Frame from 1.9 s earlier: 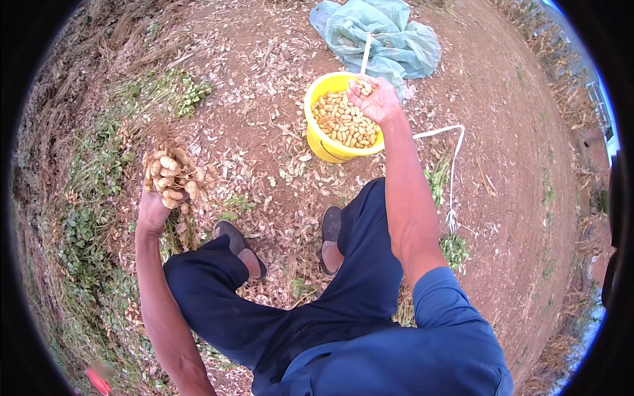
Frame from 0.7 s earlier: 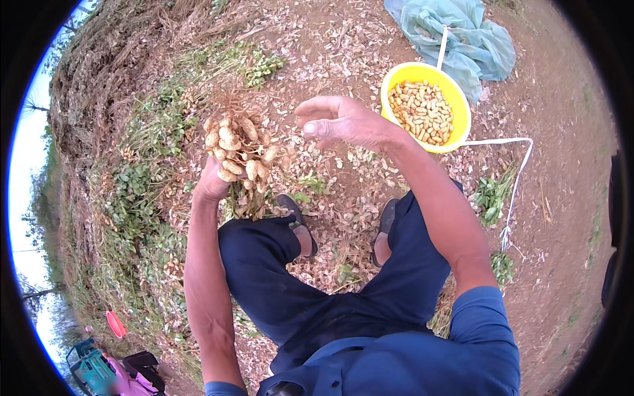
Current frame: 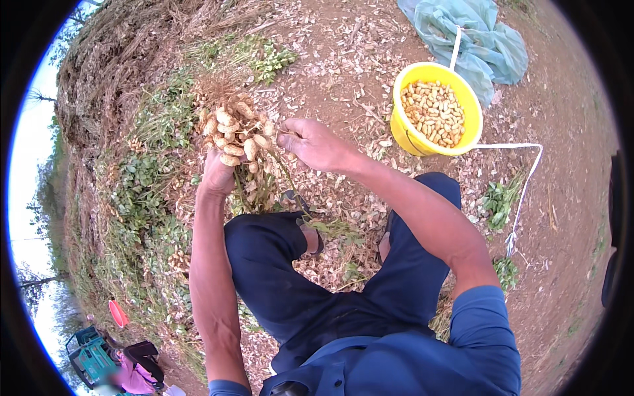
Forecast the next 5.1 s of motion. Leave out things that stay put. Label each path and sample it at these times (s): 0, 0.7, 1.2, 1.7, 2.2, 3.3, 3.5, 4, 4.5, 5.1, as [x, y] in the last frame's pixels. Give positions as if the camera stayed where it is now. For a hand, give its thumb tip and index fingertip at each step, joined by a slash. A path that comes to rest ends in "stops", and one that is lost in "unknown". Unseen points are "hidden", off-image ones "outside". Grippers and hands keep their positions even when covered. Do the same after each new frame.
uprooted peanut plant bunch with pods: [238, 139] [243, 120] [238, 110] [228, 127] [230, 127] [272, 138] [276, 137] [275, 129] [271, 130] [277, 116]
left hand: [250, 145]/[248, 129] [255, 121]/[251, 114] [246, 115]/[242, 112] [242, 126]/[235, 118] [243, 123]/[239, 118] [280, 149]/[277, 127] [291, 148]/[284, 128] [288, 128]/[290, 118] [288, 132]/[284, 119] [291, 118]/[283, 100]
right hand: [277, 138]/[279, 138] [271, 143]/[286, 139] [272, 144]/[274, 138] [293, 117]/[286, 129] [288, 116]/[279, 128] [316, 145]/[324, 140] [319, 150]/[326, 140] [307, 117]/[308, 130] [336, 74]/[330, 91] [306, 84]/[310, 110]

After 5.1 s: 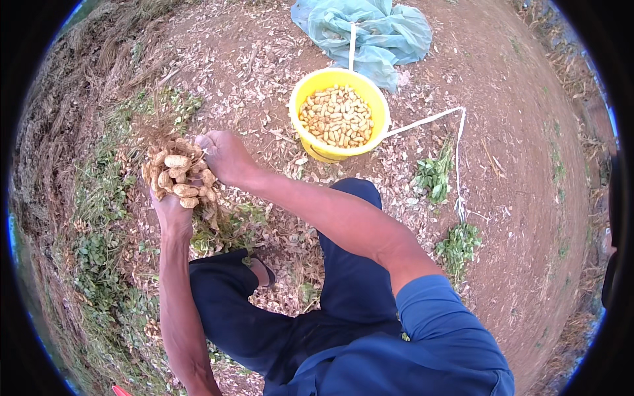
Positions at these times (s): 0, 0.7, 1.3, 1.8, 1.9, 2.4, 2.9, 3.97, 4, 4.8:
uprooted peanut plant bunch with pods: [180, 175] [186, 172] [192, 172] [176, 183] [168, 184] [183, 173] [171, 186] [166, 183] [166, 182] [175, 164]
left hand: [191, 174]/[182, 158] [200, 169]/[190, 154] [211, 175]/[202, 159] [201, 186]/[197, 166] [189, 186]/[188, 167] [196, 166]/[202, 157] [177, 186]/[197, 176] [162, 187]/[189, 179] [161, 185]/[190, 176] [191, 165]/[193, 155]
right hand: [198, 137]/[208, 160] [206, 141]/[207, 157] [206, 144]/[205, 162] [280, 76]/[290, 84] [318, 78]/[328, 76] [200, 172]/[215, 163] [214, 151]/[208, 167] [216, 175]/[220, 195] [217, 170]/[220, 190] [210, 141]/[215, 147]

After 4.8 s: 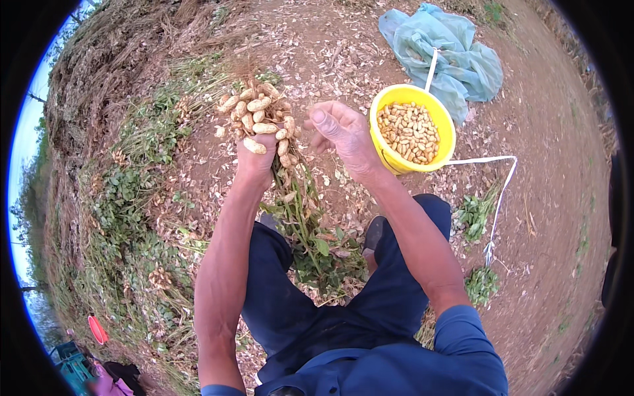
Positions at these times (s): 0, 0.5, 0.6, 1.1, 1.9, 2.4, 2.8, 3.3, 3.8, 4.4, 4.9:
uprooted peanut plant bunch with pods: [260, 123] [270, 123] [267, 121] [253, 121] [251, 121] [245, 122] [248, 120] [248, 121] [252, 126] [247, 129] [232, 133]
left hand: [277, 128]/[280, 120] [289, 129]/[292, 130] [291, 128]/[295, 126] [289, 124]/[280, 118] [282, 121]/[275, 117] [279, 123]/[272, 118] [282, 121]/[272, 117] [281, 118]/[275, 117] [286, 122]/[281, 125] [269, 129]/[267, 127] [259, 137]/[259, 136]
right hand: [315, 111]/[312, 119] [305, 118]/[302, 127] [308, 117]/[303, 124] [328, 105]/[317, 113] [276, 160]/[290, 146] [282, 148]/[295, 150] [289, 143]/[303, 146] [299, 130]/[296, 137] [301, 121]/[291, 135] [279, 122]/[275, 132] [269, 135]/[266, 143]

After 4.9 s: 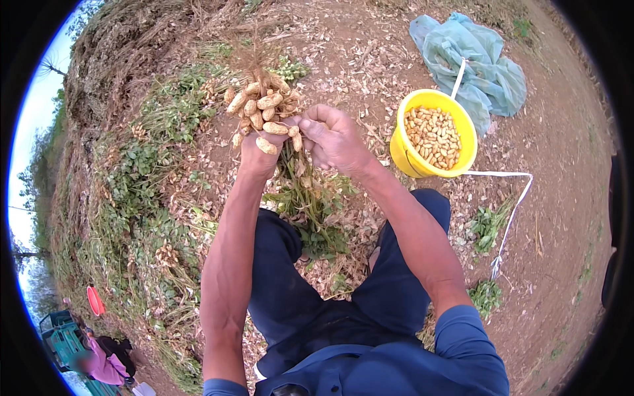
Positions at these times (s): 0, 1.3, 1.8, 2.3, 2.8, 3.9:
uprooted peanut plant bunch with pods: [265, 115] [278, 114] [278, 119] [266, 128] [265, 109] [290, 108]
left hand: [291, 121]/[291, 121] [291, 120]/[291, 111] [299, 132]/[300, 125] [298, 150]/[299, 130] [291, 115]/[291, 113] [298, 121]/[295, 106]
right hand: [304, 120]/[299, 127] [310, 110]/[298, 131] [307, 117]/[307, 128] [306, 119]/[308, 133] [304, 115]/[306, 129] [315, 140]/[323, 123]

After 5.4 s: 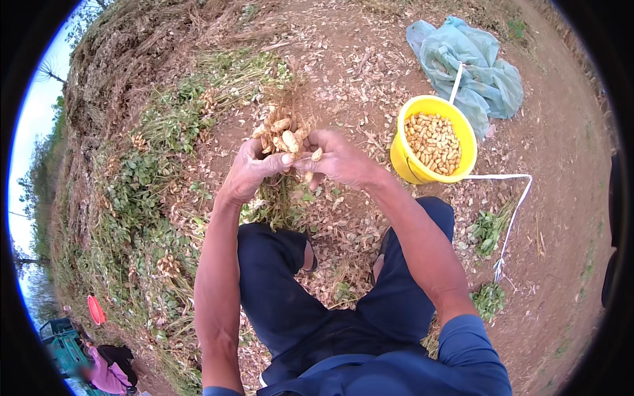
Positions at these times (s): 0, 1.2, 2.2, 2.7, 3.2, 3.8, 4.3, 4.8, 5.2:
uprooted peanut plant bunch with pods: [281, 141] [260, 132] [280, 130] [296, 128] [286, 121] [270, 116] [268, 125] [309, 126] [306, 125]
left hand: [290, 157]/[288, 134] [287, 143]/[276, 123] [288, 148]/[283, 130] [287, 145]/[281, 135] [293, 138]/[278, 129] [267, 133]/[257, 128] [285, 135]/[277, 124] [311, 143]/[299, 128] [311, 139]/[291, 135]
right hand: [295, 160]/[293, 155] [303, 137]/[296, 128] [296, 153]/[295, 164] [306, 151]/[304, 159] [312, 156]/[308, 162] [299, 179]/[293, 189] [442, 107]/[426, 105] [312, 137]/[316, 120] [312, 128]/[319, 122]

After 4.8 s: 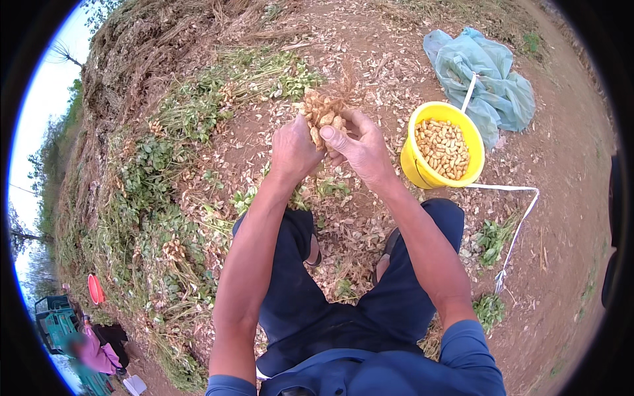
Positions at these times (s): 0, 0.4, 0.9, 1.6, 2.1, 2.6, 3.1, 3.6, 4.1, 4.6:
uprooted peanut plant bunch with pods: [323, 120] [321, 119] [310, 117] [303, 132] [300, 134] [301, 119] [304, 128] [292, 133] [296, 145] [305, 151]
left hand: [324, 137]/[314, 122] [324, 133]/[306, 128] [321, 132]/[305, 130] [321, 145]/[319, 135] [319, 152]/[321, 135] [313, 139]/[300, 130] [310, 151]/[312, 140] [309, 154]/[307, 137] [311, 168]/[313, 149] [315, 180]/[322, 153]
right hand: [326, 127]/[330, 114] [326, 120]/[333, 116] [317, 116]/[320, 117] [317, 125]/[313, 126] [340, 123]/[334, 127] [310, 139]/[315, 144] [309, 151]/[311, 159] [421, 99]/[415, 103] [376, 117]/[366, 121] [319, 140]/[314, 133]

